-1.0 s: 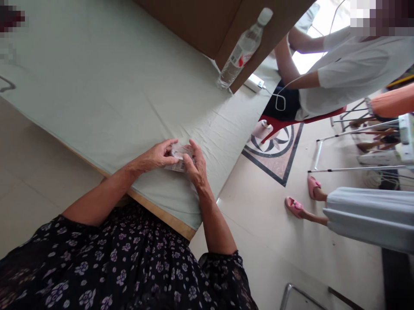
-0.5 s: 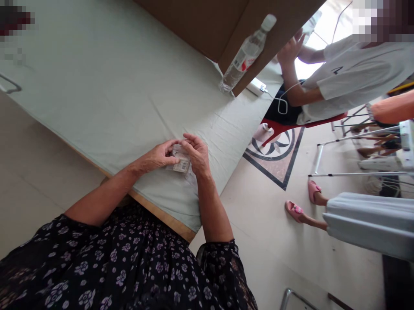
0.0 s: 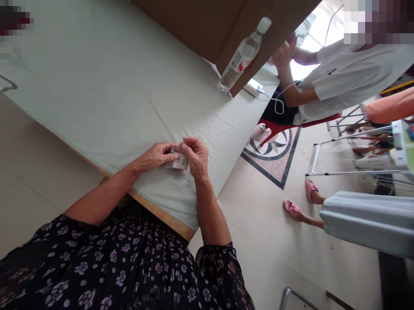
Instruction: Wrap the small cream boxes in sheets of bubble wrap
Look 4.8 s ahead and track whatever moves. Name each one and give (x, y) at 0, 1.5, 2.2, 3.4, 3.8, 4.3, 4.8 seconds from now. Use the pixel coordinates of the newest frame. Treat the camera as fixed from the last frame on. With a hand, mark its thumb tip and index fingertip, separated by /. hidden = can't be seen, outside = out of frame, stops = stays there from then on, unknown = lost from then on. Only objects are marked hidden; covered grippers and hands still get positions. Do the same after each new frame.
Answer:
small cream box: (180, 158) (180, 160) (182, 157) (179, 154) (179, 154) (180, 160) (179, 170)
left hand: (180, 157)/(184, 151) (179, 155)/(181, 152) (175, 157)/(177, 142) (177, 159)/(178, 143) (179, 158)/(179, 144) (179, 166)/(180, 142) (177, 158)/(181, 151)
right hand: (181, 143)/(183, 140) (177, 170)/(188, 144) (178, 165)/(187, 148) (182, 152)/(179, 154) (185, 147)/(182, 150) (194, 128)/(191, 132) (209, 119)/(206, 124)

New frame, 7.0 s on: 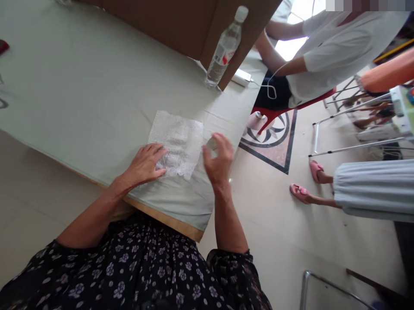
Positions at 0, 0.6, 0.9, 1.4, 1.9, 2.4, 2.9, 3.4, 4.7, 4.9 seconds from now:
small cream box: (212, 145) (218, 142) (218, 142) (183, 147) (176, 152) (175, 153) (175, 153) (176, 152) (172, 159) (172, 157)
left hand: (162, 168)/(168, 153) (164, 163)/(166, 154) (165, 168)/(167, 157) (165, 170)/(165, 146) (165, 171)/(167, 146) (164, 167)/(166, 147) (169, 164)/(169, 160) (173, 149)/(170, 151) (155, 152)/(155, 146) (152, 151)/(147, 143)
right hand: (202, 147)/(205, 135) (184, 172)/(184, 161) (217, 149)/(224, 140) (182, 155)/(182, 139) (175, 159)/(172, 145) (178, 186)/(175, 179) (185, 159)/(181, 162) (180, 151)/(182, 154) (171, 163)/(166, 155) (167, 163)/(166, 157)

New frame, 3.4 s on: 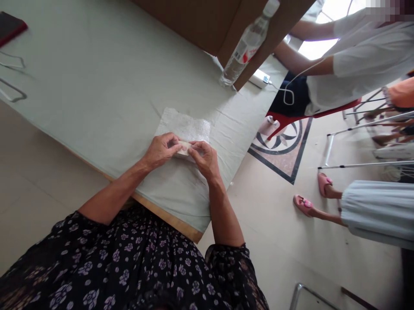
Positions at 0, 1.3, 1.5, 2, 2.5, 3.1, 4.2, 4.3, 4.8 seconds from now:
small cream box: (184, 149) (178, 155) (179, 154) (178, 153) (181, 154) (184, 158) stops
bubble wrap sheet: (184, 136) (182, 142) (182, 141) (181, 141) (191, 141) (192, 147) (187, 145) stops
left hand: (181, 145)/(177, 147) (162, 146)/(163, 140) (159, 145)/(155, 136) (160, 149)/(155, 151) (177, 151)/(175, 153) (178, 156)/(181, 150) (181, 158)/(182, 155) (181, 158)/(182, 155) (181, 157)/(184, 143)
right hand: (187, 147)/(190, 151) (177, 159)/(173, 151) (173, 159)/(173, 153) (171, 159)/(173, 154) (174, 158)/(175, 144) (198, 163)/(209, 155) (186, 150)/(198, 135) (184, 151)/(195, 136) (188, 158)/(184, 140)

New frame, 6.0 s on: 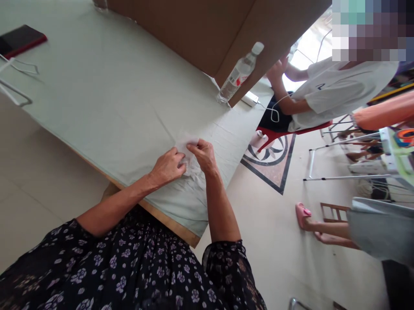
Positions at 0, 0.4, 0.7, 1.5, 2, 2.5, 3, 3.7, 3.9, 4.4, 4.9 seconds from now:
bubble wrap sheet: (186, 153) (184, 162) (186, 170) (185, 162) (186, 164) (183, 162) stops
left hand: (181, 163)/(183, 160) (181, 163)/(179, 148) (177, 164)/(180, 160) (185, 164)/(187, 153) (186, 162)/(188, 154) (186, 154)/(183, 154) (178, 151)/(180, 150) (167, 151)/(171, 146) (167, 153)/(172, 146) (169, 156)/(175, 152) (183, 141)/(189, 139)
right hand: (186, 145)/(186, 147) (187, 160)/(184, 160) (182, 177)/(179, 165) (187, 161)/(188, 153) (188, 143)/(187, 151) (187, 159)/(182, 157) (186, 180)/(188, 169) (195, 175)/(190, 173) (193, 175)/(187, 173) (182, 207)/(177, 199) (201, 153)/(199, 152)

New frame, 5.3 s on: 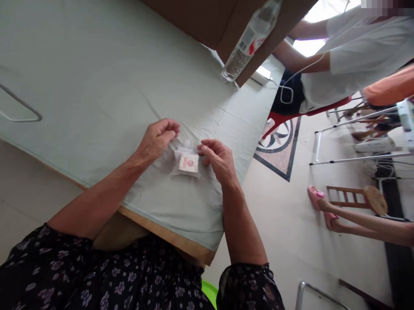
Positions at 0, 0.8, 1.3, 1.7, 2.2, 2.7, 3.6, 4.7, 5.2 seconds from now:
small cream box: (188, 163) (189, 164) (189, 166) (189, 166) (190, 165) (188, 156) (188, 156) (186, 152) (191, 151)
bubble wrap sheet: (186, 162) (187, 164) (188, 164) (188, 165) (188, 164) (187, 156) (186, 157) (185, 152) (189, 151)
left hand: (172, 133)/(179, 127) (182, 162)/(180, 157) (187, 162)/(180, 155) (189, 165)/(183, 159) (188, 163)/(181, 156) (189, 151)/(187, 143) (185, 156)/(194, 138) (184, 162)/(197, 135) (186, 161)/(198, 128)
right hand: (201, 146)/(200, 143) (191, 144)/(187, 146) (195, 143)/(189, 132) (197, 144)/(194, 134) (188, 143)/(188, 136) (188, 143)/(183, 143) (190, 167)/(202, 143) (189, 150)/(186, 152) (201, 135)/(197, 137)

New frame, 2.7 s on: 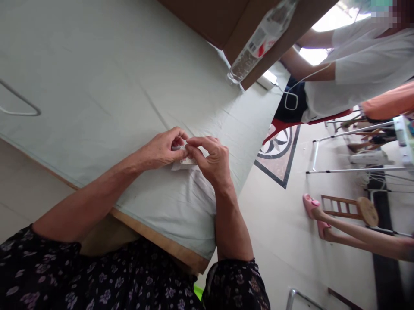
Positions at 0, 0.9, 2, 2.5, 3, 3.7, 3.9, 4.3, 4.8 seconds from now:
small cream box: (188, 158) (188, 157) (187, 153) (192, 153) (191, 158) (188, 166) (187, 156) (189, 156) (193, 141)
bubble wrap sheet: (187, 158) (186, 159) (185, 154) (190, 153) (196, 145) (190, 154) (194, 143) (197, 145) (197, 130)
left hand: (190, 153)/(188, 145) (185, 158)/(196, 140) (184, 164)/(198, 137) (185, 163)/(200, 129) (194, 154)/(194, 137) (183, 140)/(188, 136) (184, 133)/(179, 121) (178, 138)/(175, 141) (169, 127)/(174, 113)
right hand: (189, 145)/(184, 144) (190, 170)/(205, 145) (190, 152)/(186, 154) (203, 137)/(198, 139) (210, 109)/(207, 112) (204, 143)/(205, 149) (213, 136)/(212, 140) (215, 134)/(213, 138) (226, 130)/(224, 126)

